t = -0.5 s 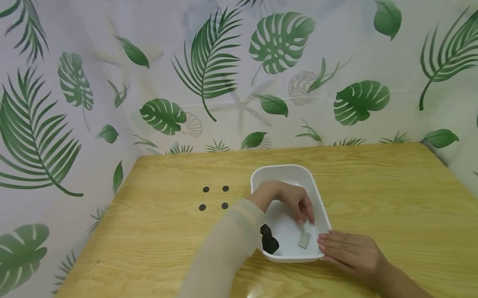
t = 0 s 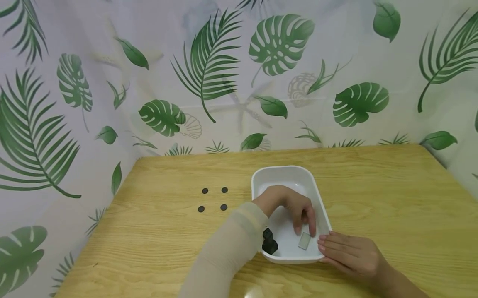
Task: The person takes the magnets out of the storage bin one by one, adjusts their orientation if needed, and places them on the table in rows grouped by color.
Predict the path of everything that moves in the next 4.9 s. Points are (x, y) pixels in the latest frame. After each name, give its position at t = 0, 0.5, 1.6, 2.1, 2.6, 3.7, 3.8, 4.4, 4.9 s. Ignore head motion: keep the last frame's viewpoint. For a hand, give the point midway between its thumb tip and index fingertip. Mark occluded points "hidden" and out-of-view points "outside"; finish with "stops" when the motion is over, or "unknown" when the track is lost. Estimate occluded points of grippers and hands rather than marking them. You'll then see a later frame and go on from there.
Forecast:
silver rectangular magnet: (304, 241) (301, 242) (307, 229) (309, 223) (304, 213) (303, 209) (303, 208) (305, 202) (304, 194)
left hand: (307, 227) (304, 227) (304, 220) (306, 214) (305, 206) (303, 204) (303, 204) (305, 197) (304, 190)

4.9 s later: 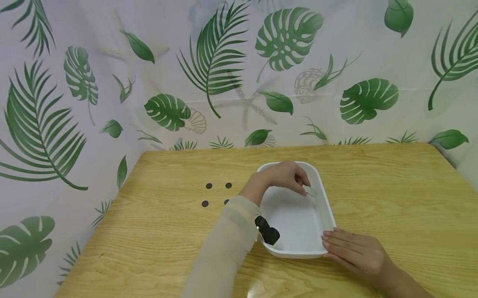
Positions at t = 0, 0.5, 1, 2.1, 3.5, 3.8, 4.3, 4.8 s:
silver rectangular magnet: (309, 191) (301, 184) (289, 183) (253, 199) (213, 220) stops
left hand: (309, 188) (301, 182) (289, 183) (257, 197) (223, 216) stops

